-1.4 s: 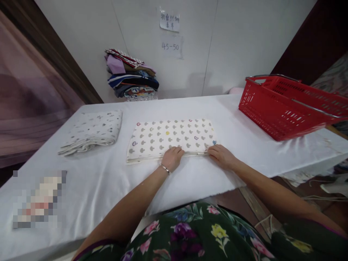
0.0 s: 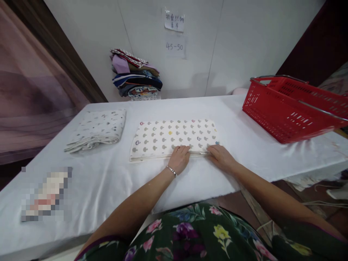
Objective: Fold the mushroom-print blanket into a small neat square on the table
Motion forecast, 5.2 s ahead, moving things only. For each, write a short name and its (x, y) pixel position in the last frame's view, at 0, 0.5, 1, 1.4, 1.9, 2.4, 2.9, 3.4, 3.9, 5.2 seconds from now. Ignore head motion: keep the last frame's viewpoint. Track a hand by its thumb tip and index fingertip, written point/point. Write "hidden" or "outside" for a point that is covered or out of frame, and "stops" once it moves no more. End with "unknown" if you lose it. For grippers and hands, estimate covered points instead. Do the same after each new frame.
left hand: (188, 154)/(189, 157) (188, 155)/(188, 155) (187, 155)/(188, 155) (187, 155)/(188, 155) (171, 153)/(172, 152) (151, 158)/(154, 156) (137, 161)/(142, 157) (137, 149)/(138, 145) (146, 150)/(141, 142) unknown
right hand: (209, 156)/(206, 151) (196, 154)/(194, 154) (192, 156)/(189, 152) (192, 156)/(190, 157) (190, 157)/(186, 154) (188, 157)/(184, 157) (184, 158)/(178, 158) (184, 145)/(180, 142) (198, 138)/(203, 131) (209, 129)/(212, 131)

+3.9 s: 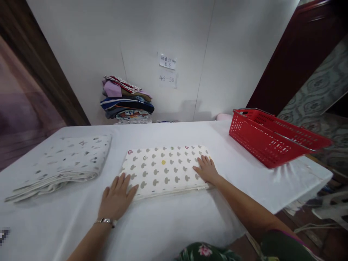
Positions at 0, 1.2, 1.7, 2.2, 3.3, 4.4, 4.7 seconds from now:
white mushroom-print blanket: (167, 169) (173, 171) (171, 170) (167, 162) (170, 165) stops
right hand: (194, 167)/(198, 159) (203, 156)/(206, 157) (204, 154)/(206, 151) (198, 146)/(201, 143) (213, 164)/(214, 157) (179, 162)/(178, 154) (159, 156)/(161, 148)

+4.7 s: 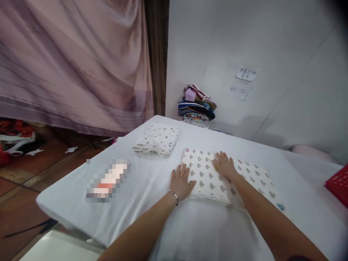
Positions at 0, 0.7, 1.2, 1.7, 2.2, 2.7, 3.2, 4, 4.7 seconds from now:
white mushroom-print blanket: (227, 178) (223, 177) (220, 179) (219, 177) (218, 178) (219, 178) (219, 178) (222, 176) (231, 180)
left hand: (195, 181)/(189, 169) (204, 159)/(197, 150) stops
right hand: (214, 161)/(217, 155) (213, 160)/(215, 154) (233, 161)/(235, 156) (264, 161)/(262, 165) (258, 164)/(262, 168) (258, 162)/(262, 163) (238, 165)/(238, 159) (258, 182)/(256, 173) (257, 201)/(252, 191)

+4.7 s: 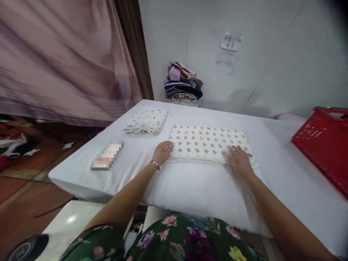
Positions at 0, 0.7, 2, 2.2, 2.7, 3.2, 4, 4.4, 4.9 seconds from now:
left hand: (173, 146)/(173, 145) (171, 155)/(173, 155) (175, 159)/(173, 157) (174, 157)/(172, 157) (172, 155)/(172, 156) (187, 161)/(187, 161) (189, 158)/(190, 159) stops
right hand: (229, 156)/(227, 151) (198, 158)/(195, 158) (199, 157)/(195, 157) (198, 157)/(195, 158) (198, 157)/(194, 157) (197, 156)/(195, 157) (194, 161)/(193, 157) (195, 160)/(192, 155) (203, 157)/(197, 156)

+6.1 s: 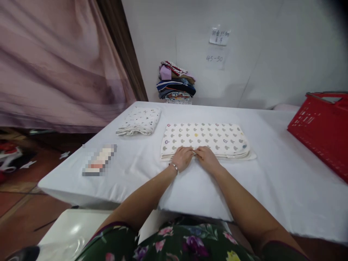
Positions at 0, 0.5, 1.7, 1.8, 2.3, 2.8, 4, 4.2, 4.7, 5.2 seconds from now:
left hand: (193, 154)/(195, 154) (172, 158)/(174, 157) (162, 156)/(164, 153) (160, 156)/(164, 154) (161, 160)/(164, 156) (160, 157)/(163, 157) (189, 156)/(190, 159) stops

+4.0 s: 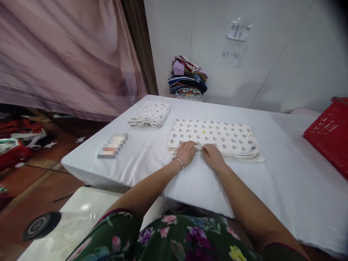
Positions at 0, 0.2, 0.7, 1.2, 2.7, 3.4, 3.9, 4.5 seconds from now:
left hand: (195, 151)/(196, 154) (195, 151)/(196, 153) (195, 150)/(196, 152) (195, 151)/(196, 153) (170, 149)/(172, 150) (169, 152)/(170, 153) (168, 152)/(172, 151) (200, 150)/(201, 149)

